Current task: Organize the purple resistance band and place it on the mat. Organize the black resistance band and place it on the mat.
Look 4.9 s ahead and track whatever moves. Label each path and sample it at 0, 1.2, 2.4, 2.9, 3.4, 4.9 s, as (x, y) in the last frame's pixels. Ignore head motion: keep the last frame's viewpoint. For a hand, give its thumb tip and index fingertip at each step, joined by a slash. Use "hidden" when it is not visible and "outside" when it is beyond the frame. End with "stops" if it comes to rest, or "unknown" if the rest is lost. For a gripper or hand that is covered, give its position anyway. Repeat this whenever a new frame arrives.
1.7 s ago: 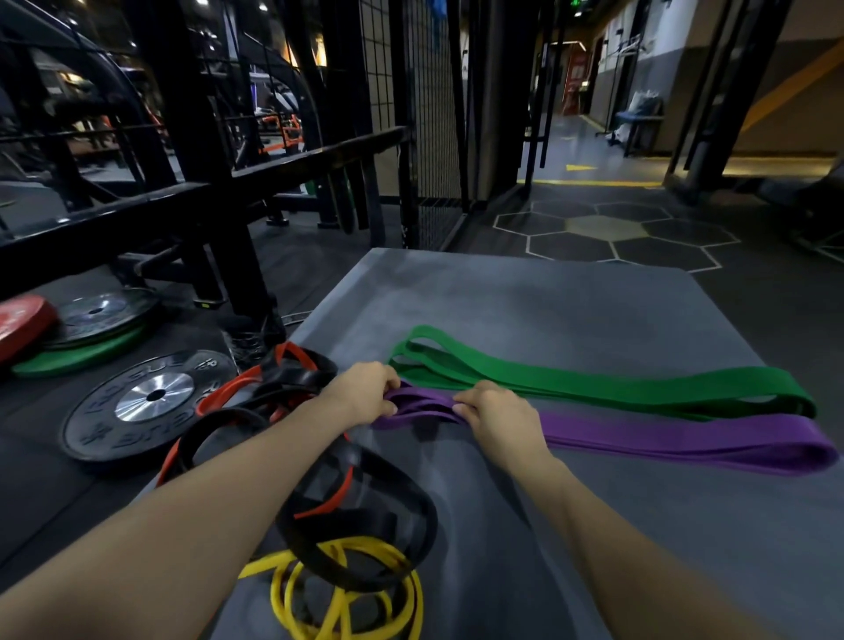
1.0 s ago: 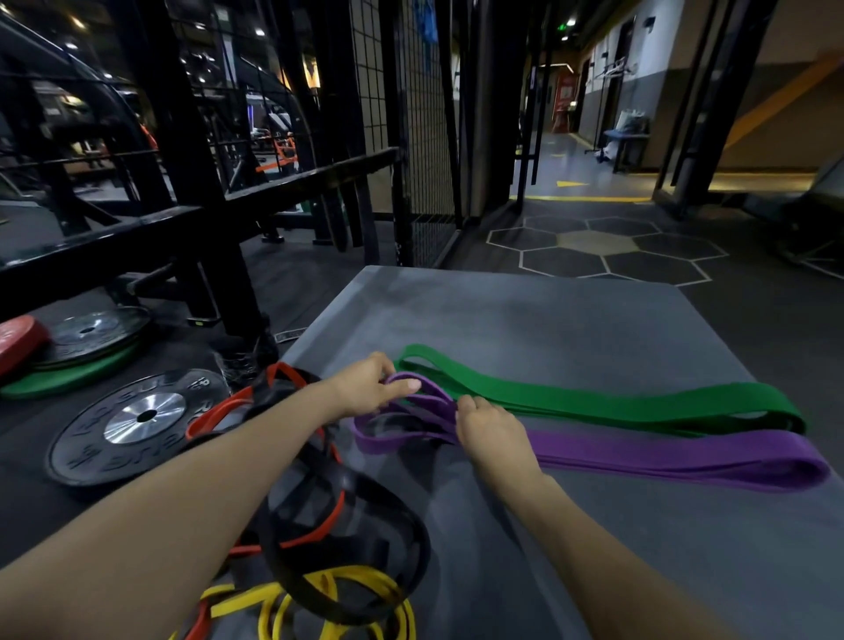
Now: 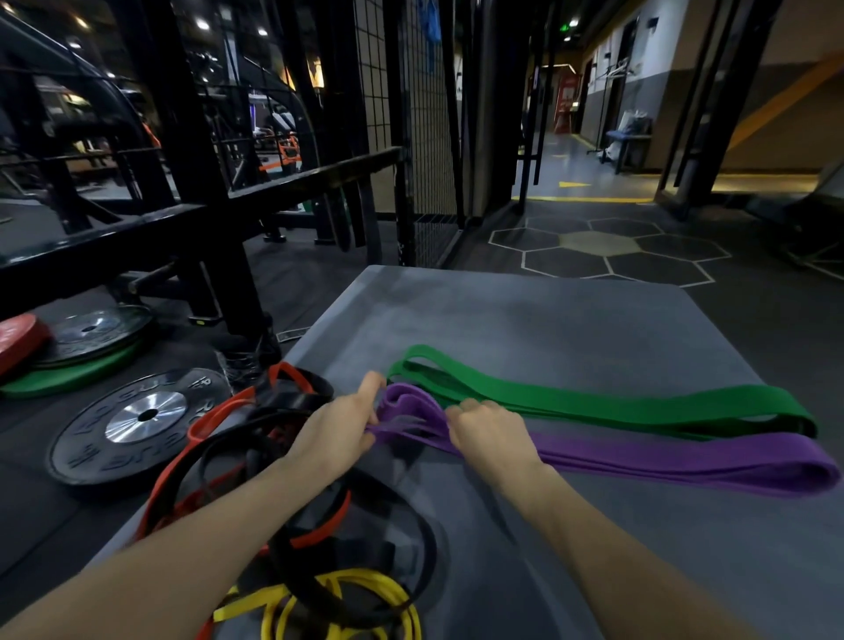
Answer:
purple resistance band: (607, 453) (612, 458) (630, 453) (569, 488) stops
black resistance band: (297, 508) (297, 508) (297, 508) (297, 508) (259, 547) (354, 529)
red resistance band: (211, 425) (211, 425) (211, 425) (211, 425) (211, 425) (124, 604)
left hand: (368, 432)/(380, 385) (391, 417)/(407, 388) (425, 433)/(427, 412) (308, 510)/(317, 476) (251, 607)/(251, 543) (269, 585)/(251, 577)
right hand: (457, 415)/(455, 411) (466, 475)/(457, 469) (502, 448)/(501, 424) (420, 514)/(416, 471) (299, 608)/(334, 532) (484, 559)/(508, 597)

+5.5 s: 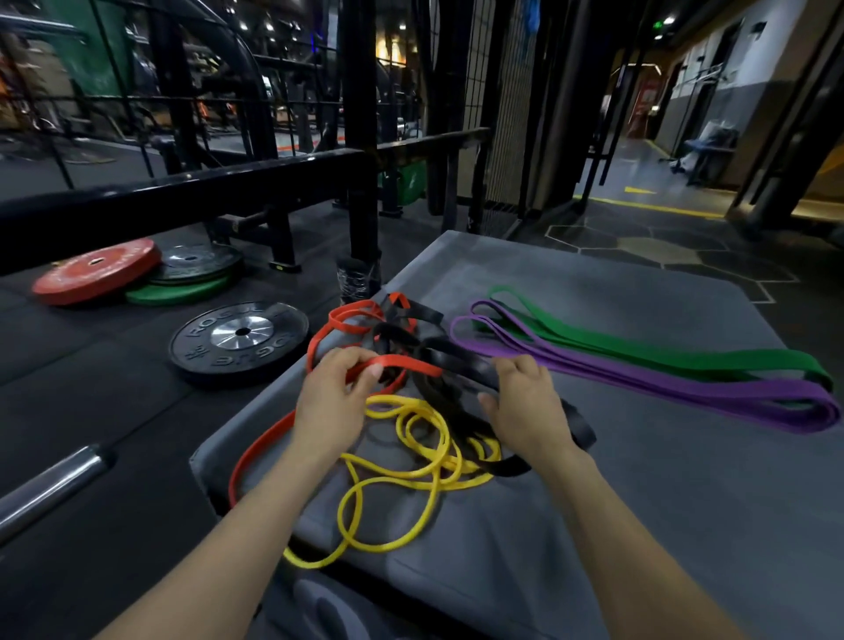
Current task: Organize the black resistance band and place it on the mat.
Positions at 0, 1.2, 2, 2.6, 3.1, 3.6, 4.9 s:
black resistance band: (462, 383) (445, 391) (417, 380) (445, 338) (474, 258) (496, 185) (603, 257)
red resistance band: (346, 369) (364, 356) (379, 375) stops
left hand: (377, 363)/(382, 364) (380, 336)/(397, 348) (382, 391)/(377, 381) (405, 309)/(407, 262) (473, 302)/(446, 246) (432, 192)/(439, 186) (570, 122)/(598, 146)
right hand: (480, 392)/(495, 365) (432, 340)/(424, 330) (388, 393)/(405, 375) (429, 254)/(422, 267) (532, 138)/(516, 148) (602, 185)/(584, 194) (749, 165)/(708, 165)

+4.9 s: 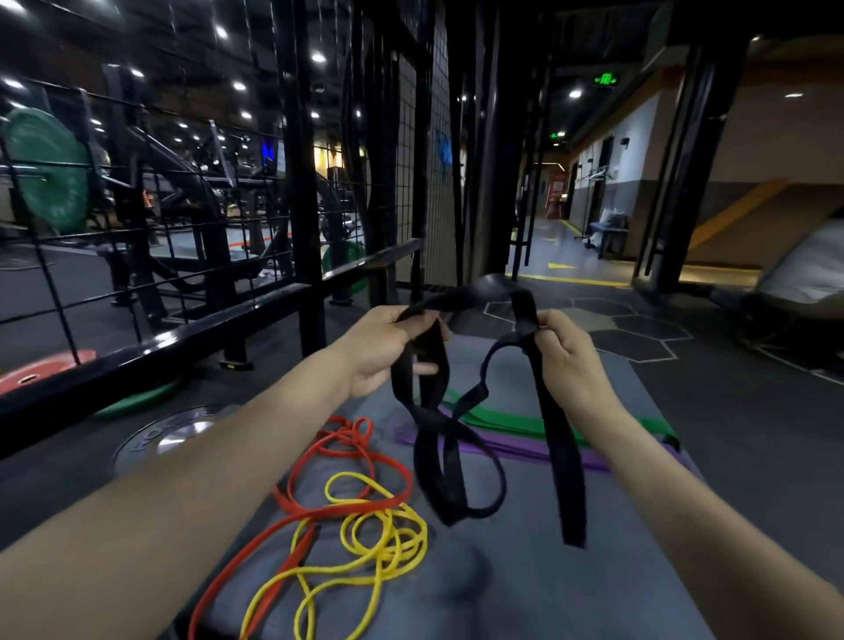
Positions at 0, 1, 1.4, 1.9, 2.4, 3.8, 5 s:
black resistance band: (468, 389) (552, 526) (520, 499) (499, 444) (551, 380) (556, 386) (620, 446)
left hand: (434, 314)/(448, 331) (538, 464)/(538, 454) (483, 329)/(487, 320) (520, 247)/(525, 234) (560, 217)/(549, 208) (441, 138)/(434, 119) (476, 282)/(476, 285)
right hand: (539, 331)/(518, 331) (637, 417)/(600, 411) (602, 410)/(573, 396) (503, 320)/(509, 311) (531, 274)/(505, 269) (562, 281)/(533, 282) (561, 294)/(582, 308)

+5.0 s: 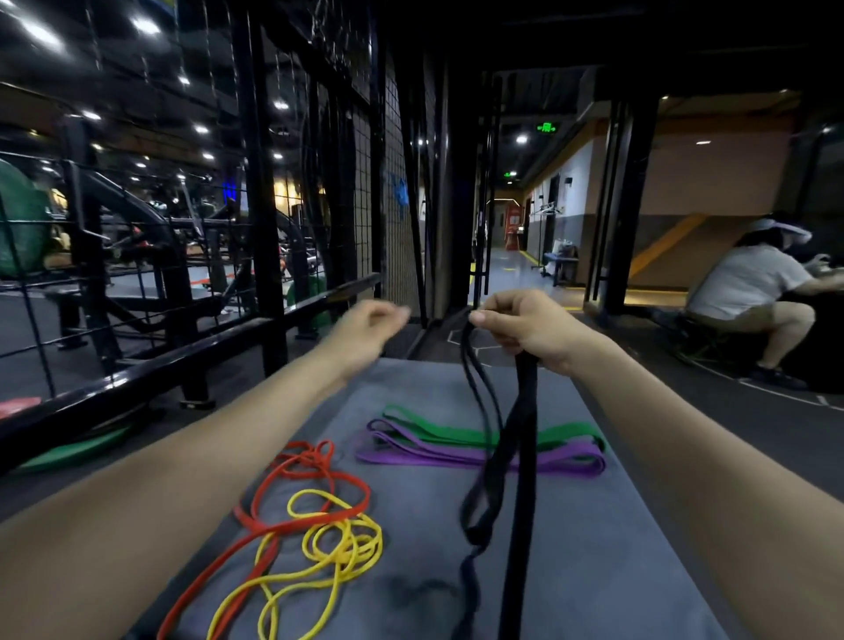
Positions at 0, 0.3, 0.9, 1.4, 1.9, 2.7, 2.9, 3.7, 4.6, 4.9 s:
black resistance band: (514, 429) (540, 421) (514, 398) (442, 316) (486, 329) (439, 316) (437, 314) (449, 322) (379, 489) (378, 492)
left hand: (404, 309)/(407, 311) (482, 324)/(484, 351) (391, 257)/(395, 285) (365, 321)/(375, 347) (472, 270)/(467, 307) (346, 259)/(364, 281) (348, 267)/(366, 287) (399, 292)/(389, 325) (312, 363)/(301, 394) (315, 348)/(309, 377)
right hand: (467, 315)/(482, 325) (483, 322)/(496, 335) (501, 365)/(483, 369) (483, 322)/(484, 344) (459, 284)/(462, 281) (494, 351)/(504, 364) (496, 339)/(516, 359) (516, 359)/(514, 356) (516, 515)/(523, 522) (525, 457)/(527, 481)

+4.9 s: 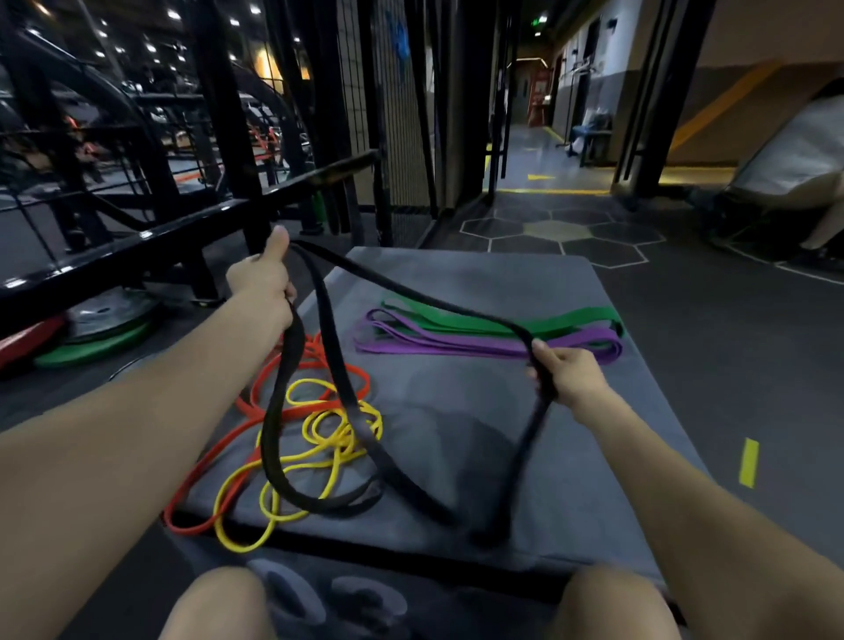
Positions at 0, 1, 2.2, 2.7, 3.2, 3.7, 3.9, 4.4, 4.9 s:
black resistance band: (369, 383) (395, 334) (424, 123) (448, 201) (456, 82) (459, 227) (475, 226) (482, 238) (465, 242)
left hand: (283, 225)/(278, 260) (356, 209)/(348, 240) (368, 71)/(368, 94) (455, 110)/(468, 119) (431, 112)/(446, 114) (464, 6)/outside outside (465, 46)/(481, 12) (490, 99)/(490, 39)
right hand: (534, 344)/(534, 368) (533, 380)/(537, 376) (458, 150)/(453, 152) (473, 63)/(447, 73) (506, 41)/(481, 41) (490, 35)/(475, 5) (487, 3)/(474, 15) outside outside/(489, 2)

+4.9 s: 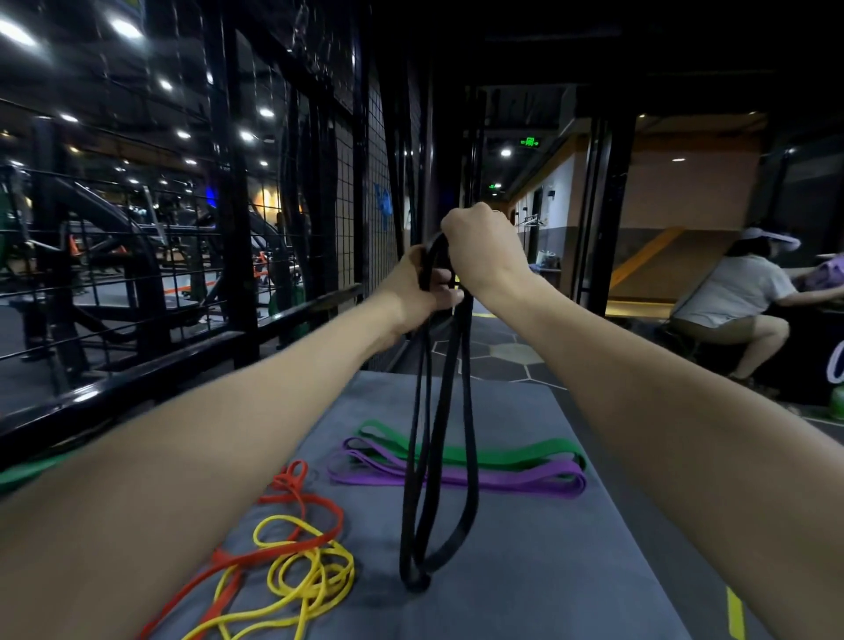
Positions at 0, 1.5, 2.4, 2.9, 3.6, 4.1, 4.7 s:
black resistance band: (442, 396) (406, 409) (461, 505) stops
left hand: (460, 295)/(459, 258) (396, 419)/(400, 413) (465, 521)/(473, 490) (448, 501)/(458, 493) (453, 505)/(451, 508) (390, 507)/(405, 481) (363, 494)/(367, 462)
right hand: (474, 231)/(458, 237) (510, 418)/(507, 408) (605, 516)/(597, 504) (605, 515)/(597, 507) (469, 516)/(462, 508) (472, 505)/(463, 494) (474, 508)/(465, 497)

